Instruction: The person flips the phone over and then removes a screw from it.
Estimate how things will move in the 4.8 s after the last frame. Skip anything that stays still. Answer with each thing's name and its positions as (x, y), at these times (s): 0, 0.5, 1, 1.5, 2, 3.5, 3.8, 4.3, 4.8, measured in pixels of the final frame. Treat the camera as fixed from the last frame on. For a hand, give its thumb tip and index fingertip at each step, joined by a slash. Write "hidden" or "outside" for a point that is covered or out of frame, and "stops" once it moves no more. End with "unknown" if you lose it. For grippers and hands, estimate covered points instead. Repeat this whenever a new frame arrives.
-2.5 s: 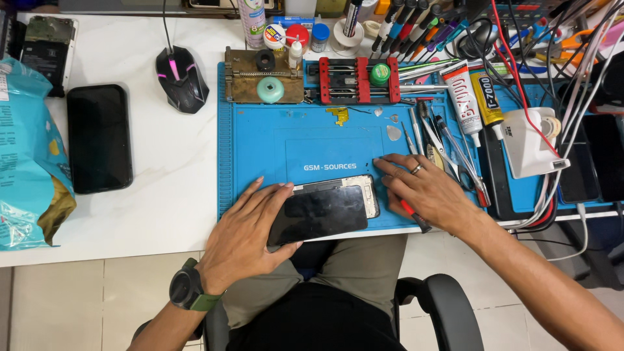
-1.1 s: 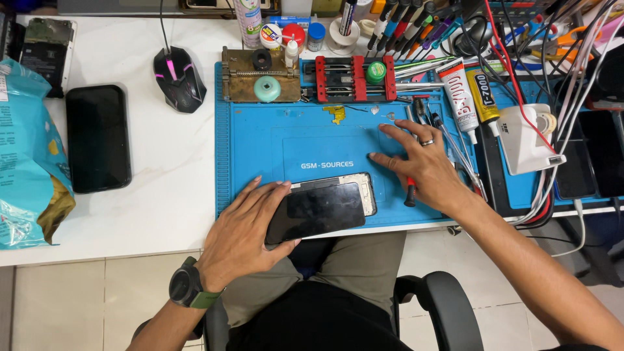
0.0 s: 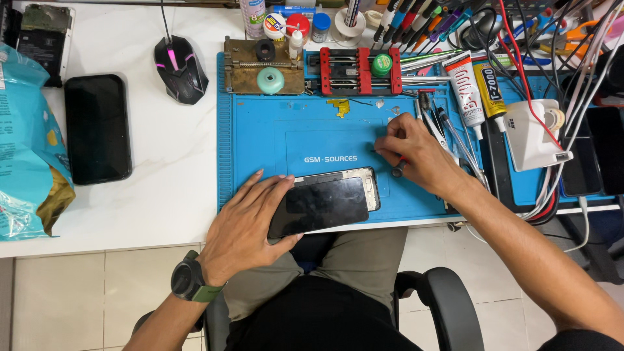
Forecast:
red and black screwdriver: (403, 162) (402, 167) (424, 204) (407, 196) (406, 196) (397, 211) (392, 211) (418, 185) (418, 178)
left hand: (297, 234)/(293, 177) (297, 233)/(293, 175) (302, 233)/(292, 181) (303, 233)/(292, 180) (303, 232)/(292, 179) (305, 233)/(293, 180) (304, 232)/(292, 179) (304, 232)/(292, 181) (312, 231)/(306, 179)
right hand: (380, 149)/(378, 150) (383, 151)/(379, 153) (399, 192)/(403, 183) (383, 183)/(384, 176) (383, 182)/(384, 177) (380, 190)/(384, 184) (378, 189)/(381, 187) (393, 171)/(387, 171) (394, 166)/(388, 166)

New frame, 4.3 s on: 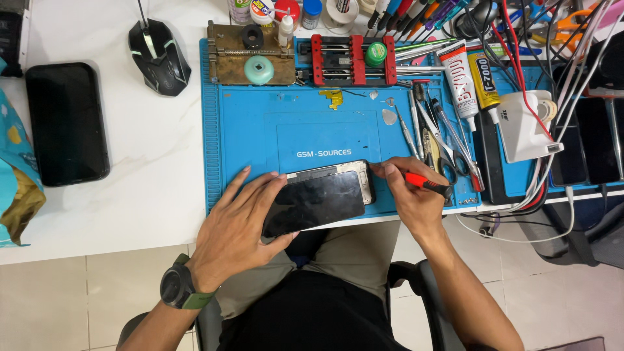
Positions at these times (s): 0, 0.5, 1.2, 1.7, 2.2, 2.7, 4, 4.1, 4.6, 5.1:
red and black screwdriver: (413, 179) (412, 172) (407, 164) (413, 174) (417, 202) (422, 226) (399, 254) (398, 254) (392, 240) (424, 188)
left hand: (297, 231)/(284, 178) (305, 229)/(298, 175) (290, 231)/(289, 170) (288, 231)/(291, 167) (286, 232)/(292, 166) (286, 232)/(290, 168) (290, 232)/(285, 163) (290, 231)/(286, 164) (290, 232)/(289, 171) (290, 232)/(287, 169)
right hand: (388, 165)/(381, 166) (389, 161)/(382, 160) (384, 154)/(383, 159) (392, 162)/(383, 172) (400, 184)/(389, 194) (394, 202)/(394, 197) (384, 225)/(382, 221) (383, 225)/(382, 221) (376, 212)/(378, 209) (396, 173)/(386, 177)

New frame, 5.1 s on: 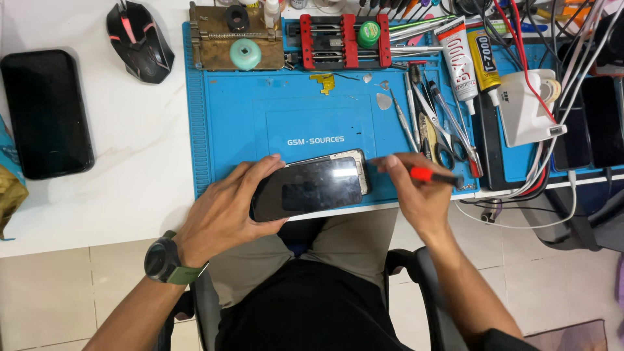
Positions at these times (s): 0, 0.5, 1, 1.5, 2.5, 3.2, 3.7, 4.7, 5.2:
red and black screwdriver: (419, 174) (411, 131) (412, 148) (402, 132) (433, 140) (393, 179) (401, 187) (371, 209) (323, 207)
left hand: (282, 221)/(278, 157) (283, 222)/(279, 160) (284, 221)/(279, 161) (282, 222)/(279, 160) (283, 223)/(279, 159) (284, 222)/(279, 162) (284, 221)/(279, 162) (279, 208)/(274, 129) (286, 207)/(285, 130)
right hand: (390, 159)/(380, 163) (380, 130)/(378, 147) (382, 146)/(381, 171) (375, 134)/(379, 153) (401, 139)/(402, 158) (378, 165)/(371, 153) (388, 174)/(383, 168) (341, 214)/(345, 205) (297, 214)/(299, 208)

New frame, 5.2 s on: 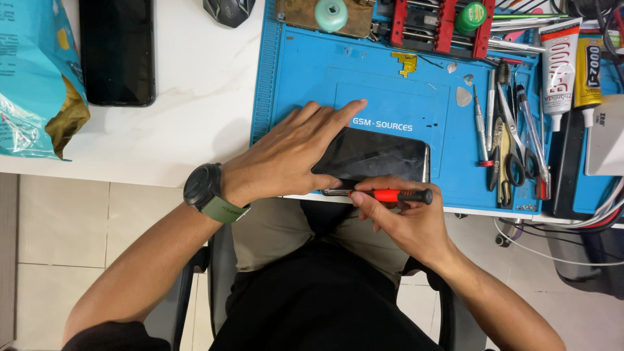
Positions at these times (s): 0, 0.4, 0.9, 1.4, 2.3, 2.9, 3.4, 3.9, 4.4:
red and black screwdriver: (384, 195) (377, 212) (375, 211) (379, 201) (403, 189) (431, 194) (442, 195) (465, 196) (463, 202)
left hand: (339, 187)/(364, 105) (338, 185)/(364, 105) (337, 184)/(362, 108) (336, 184)/(362, 109) (335, 185)/(363, 118) stops
right hand: (356, 197)/(357, 191) (347, 205)/(353, 199) (347, 206)/(349, 200) (350, 199)/(351, 195) (376, 195)/(377, 191) (407, 198)/(402, 193) (416, 198)/(411, 195) (437, 197)/(440, 212) (434, 203)/(431, 198)

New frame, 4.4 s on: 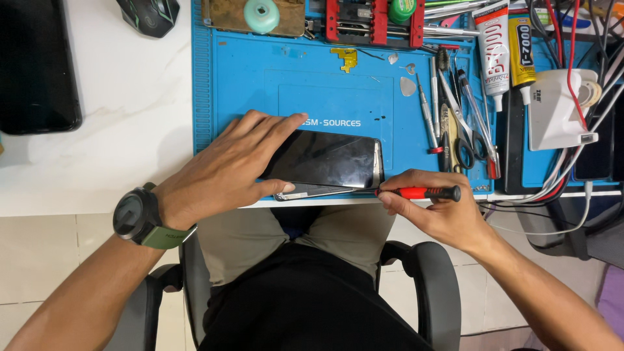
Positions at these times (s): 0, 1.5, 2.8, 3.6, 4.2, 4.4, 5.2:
red and black screwdriver: (410, 193) (409, 189) (410, 190) (416, 187) (413, 187) (412, 186) (422, 185)
right hand: (384, 197)/(381, 193) (382, 194)/(380, 190) (384, 195)/(381, 192) (389, 194)/(386, 188) (386, 194)/(382, 186) (386, 194)/(382, 186) (394, 191)/(391, 186)

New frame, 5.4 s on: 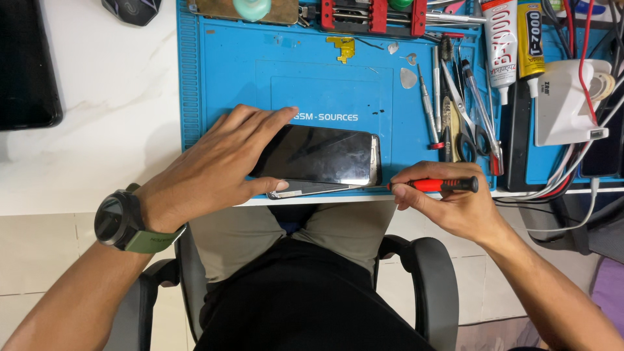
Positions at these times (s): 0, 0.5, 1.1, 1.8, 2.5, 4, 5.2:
red and black screwdriver: (425, 184) (475, 184) (421, 195) (420, 196) (434, 194) (442, 197) (441, 200)
left hand: (285, 188)/(294, 113) (289, 185)/(293, 114) (311, 189)/(286, 119) stops
right hand: (396, 191)/(392, 185) (436, 184)/(429, 174) (383, 191)/(379, 188) (381, 194)/(378, 189) (396, 188)/(391, 188) (405, 190)/(401, 190) (405, 192)/(401, 192)

